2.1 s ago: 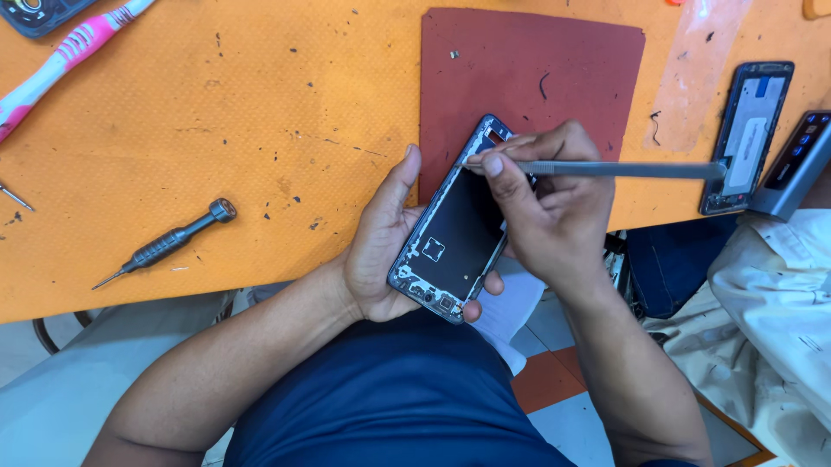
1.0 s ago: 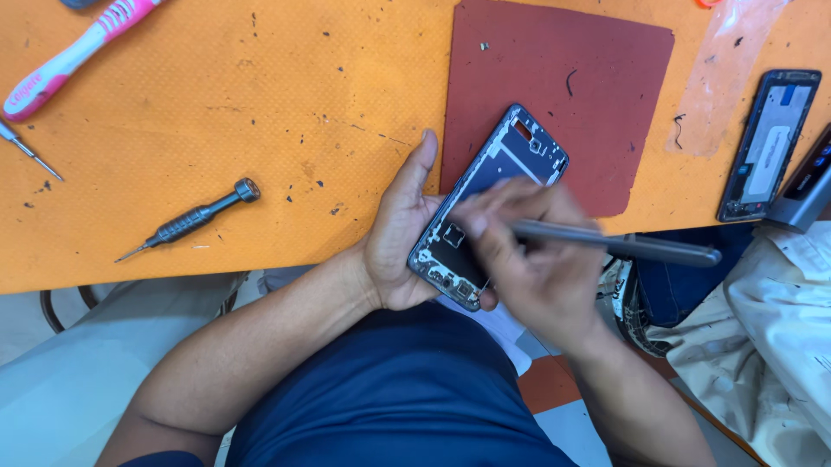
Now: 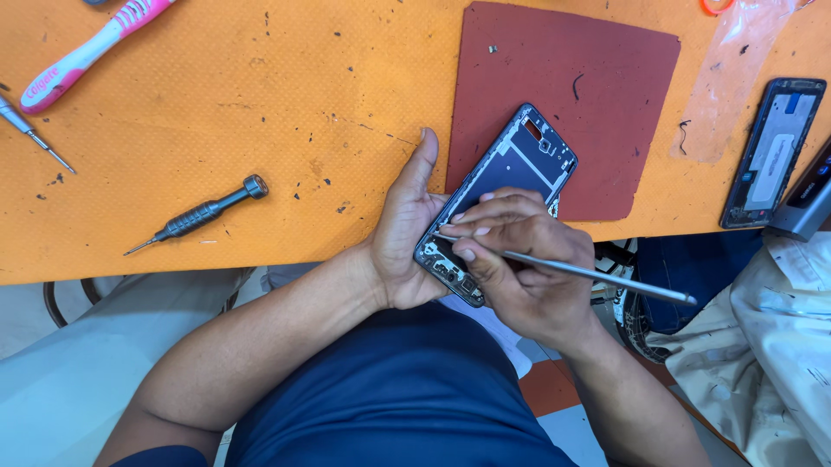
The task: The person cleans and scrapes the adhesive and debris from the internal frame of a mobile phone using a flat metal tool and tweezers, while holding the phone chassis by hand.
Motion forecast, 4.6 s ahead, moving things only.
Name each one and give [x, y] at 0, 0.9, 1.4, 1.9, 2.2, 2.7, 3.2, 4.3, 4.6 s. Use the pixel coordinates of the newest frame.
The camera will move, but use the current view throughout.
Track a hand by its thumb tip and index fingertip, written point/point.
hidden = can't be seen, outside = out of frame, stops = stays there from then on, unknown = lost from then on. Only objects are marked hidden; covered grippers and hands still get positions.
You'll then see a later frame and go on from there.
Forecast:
flat metal tweezers: [567, 267] [626, 194] [645, 172] [649, 146] [643, 138] [619, 191] [588, 249] [603, 226] [601, 231]
left hand: [414, 136]/[513, 206] [423, 140]/[530, 206] [423, 143]/[539, 196] [427, 143]/[540, 193] [424, 142]/[538, 192] [431, 142]/[538, 200] [431, 140]/[536, 211] [430, 137]/[541, 207] [428, 137]/[535, 212]
right hand: [455, 253]/[477, 247] [503, 193]/[511, 193] [529, 156]/[549, 158] [556, 115]/[575, 122] [554, 114]/[574, 118] [532, 145]/[553, 154] [507, 195]/[527, 203] [512, 196]/[529, 195] [503, 196]/[523, 200]

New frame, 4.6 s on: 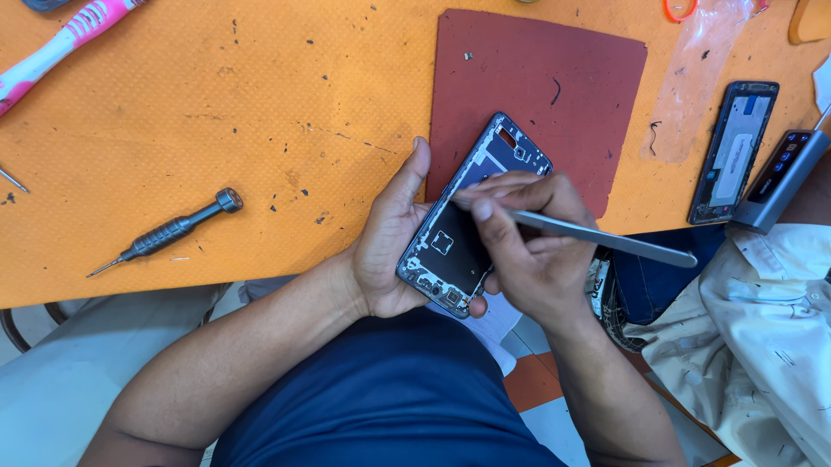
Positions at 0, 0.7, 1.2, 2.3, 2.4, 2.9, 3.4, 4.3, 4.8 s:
flat metal tweezers: [576, 232] [549, 286] [569, 251] [425, 236] [415, 233] [617, 157] [532, 304] [540, 300] [532, 301]
left hand: [406, 142]/[513, 215] [410, 142]/[513, 196] [400, 137]/[513, 212] [400, 140]/[505, 216] [397, 138]/[503, 214] [401, 137]/[520, 205] stops
right hand: [482, 199]/[501, 204] [452, 241]/[474, 249] [476, 215]/[496, 219] [419, 258]/[431, 247] [418, 260]/[423, 253] [514, 193]/[494, 209] [453, 277]/[472, 266] [453, 259]/[484, 260] [441, 271]/[473, 267]

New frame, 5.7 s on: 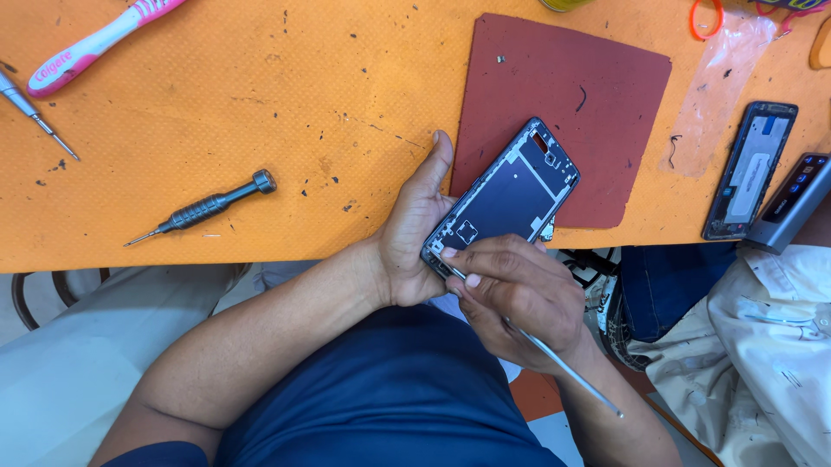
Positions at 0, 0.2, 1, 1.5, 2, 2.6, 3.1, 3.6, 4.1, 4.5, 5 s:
flat metal tweezers: [532, 339] [528, 335] [541, 304] [556, 291] [553, 298] [510, 363] [468, 378] [465, 377] [490, 367] [533, 308] [562, 271]
left hand: [429, 131]/[538, 214] [426, 133]/[534, 213] [426, 126]/[534, 206] [429, 132]/[537, 213] [428, 128]/[534, 209] [428, 134]/[541, 208] [426, 132]/[543, 199] [423, 134]/[540, 199] [427, 134]/[541, 206] [423, 133]/[527, 195] [426, 134]/[500, 209]
right hand: [443, 286]/[479, 289] [443, 277]/[480, 291] [456, 267]/[487, 268] [475, 258]/[500, 256] [471, 259]/[501, 256] [435, 299]/[471, 304] [428, 283]/[455, 313] [421, 278]/[453, 307] [436, 282]/[466, 303] [467, 244]/[497, 259] [490, 221]/[516, 228]

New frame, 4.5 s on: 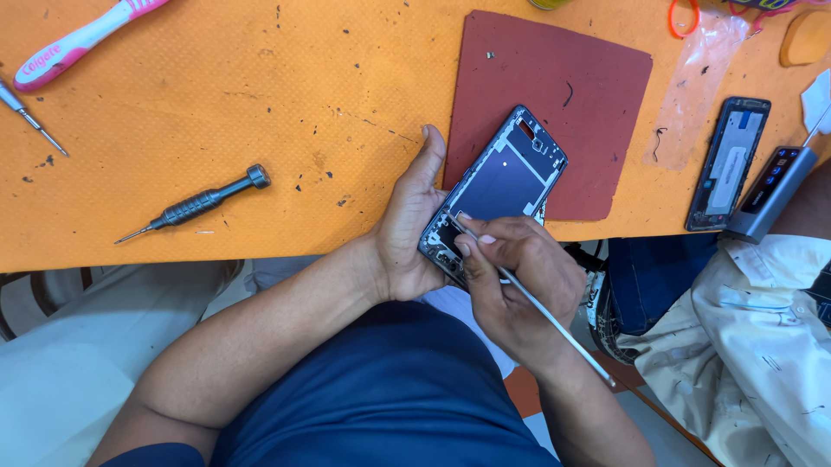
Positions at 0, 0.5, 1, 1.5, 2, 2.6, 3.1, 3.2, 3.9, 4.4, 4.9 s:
flat metal tweezers: [530, 298] [557, 262] [556, 266] [510, 170] [510, 168] [611, 103] [543, 167] [506, 168] [482, 197] [539, 147] [653, 105]
left hand: [417, 128]/[521, 189] [420, 129]/[495, 203] [420, 133]/[527, 204] [424, 133]/[532, 199] [424, 133]/[530, 200] [427, 137]/[535, 203] [430, 138]/[533, 200] [431, 137]/[531, 191] [428, 137]/[531, 208] [427, 137]/[533, 213] [425, 139]/[532, 205]
right hand: [463, 237]/[493, 251] [486, 214]/[511, 220] [489, 217]/[508, 219] [493, 183]/[477, 153] [492, 169]/[485, 157] [560, 102]/[561, 118] [534, 160]/[520, 120] [532, 174]/[484, 143] [509, 180]/[505, 151] [550, 144]/[553, 121] [660, 104]/[652, 96]

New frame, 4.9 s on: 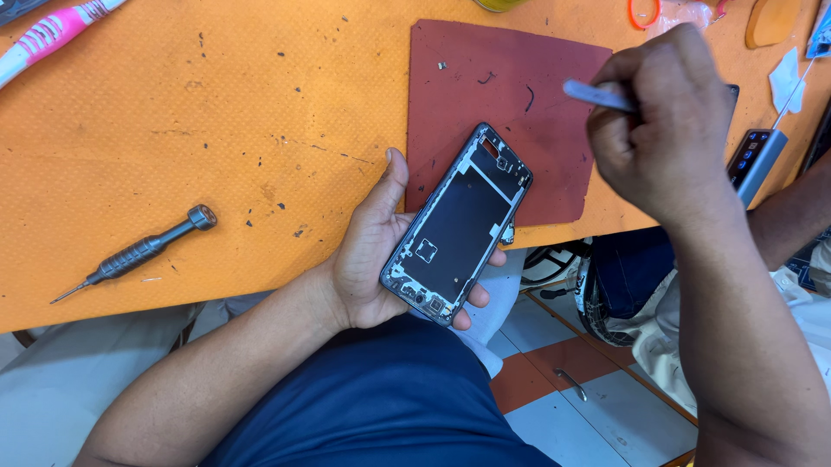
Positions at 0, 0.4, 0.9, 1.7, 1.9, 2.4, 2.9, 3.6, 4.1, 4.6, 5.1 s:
flat metal tweezers: [613, 100] [770, 61] [520, 122] [526, 225] [587, 183] [481, 110] [434, 302] [578, 223] [557, 238] [544, 261] [543, 255]
left hand: [382, 154]/[499, 211] [382, 153]/[500, 208] [387, 155]/[505, 215] [383, 154]/[500, 215] [384, 153]/[502, 210] [387, 152]/[502, 214] [387, 154]/[497, 223] [382, 152]/[499, 218] [383, 154]/[492, 230] stops
right hand: [620, 99]/[610, 91] [725, 86]/[724, 77] [496, 137]/[484, 101] [552, 212]/[522, 190] [556, 177]/[532, 173] [490, 128]/[491, 112] [466, 295]/[423, 238] [562, 208]/[520, 202] [475, 213]/[489, 196] [466, 219]/[485, 216] [475, 210]/[490, 210]

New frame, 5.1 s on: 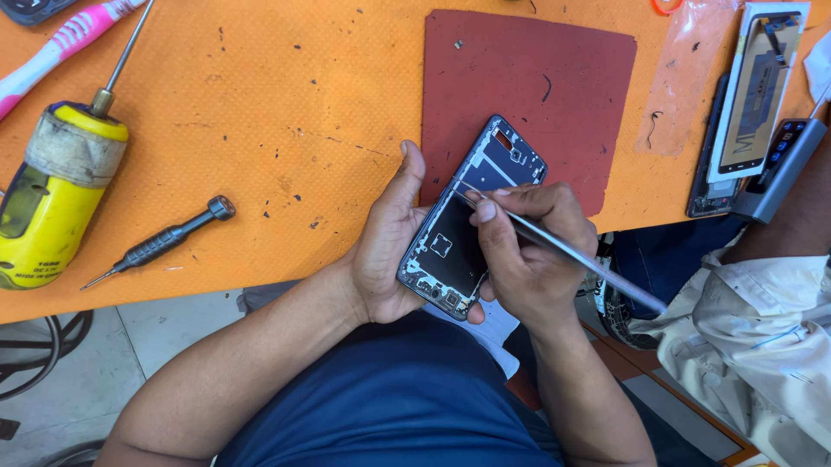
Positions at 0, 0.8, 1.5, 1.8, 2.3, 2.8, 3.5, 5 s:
dark phone chassis frame: [471, 217] [474, 210] [474, 211] [473, 213] [475, 211] [472, 212] [465, 212] [458, 187]
flat metal tweezers: [561, 248] [523, 320] [520, 318] [521, 320] [521, 323] [522, 317] [613, 132] [601, 140]
left hand: [395, 143]/[508, 222] [391, 143]/[508, 216] [389, 139]/[507, 218] [389, 140]/[507, 215] [389, 143]/[508, 219] [384, 142]/[505, 216] [414, 159]/[508, 205] [408, 176]/[495, 194]
right hand: [491, 202]/[506, 203] [434, 289]/[458, 271] [428, 283]/[455, 271] [434, 282]/[463, 272] [430, 285]/[465, 278] [433, 268]/[460, 265] [585, 148]/[609, 184] [500, 233]/[511, 231]

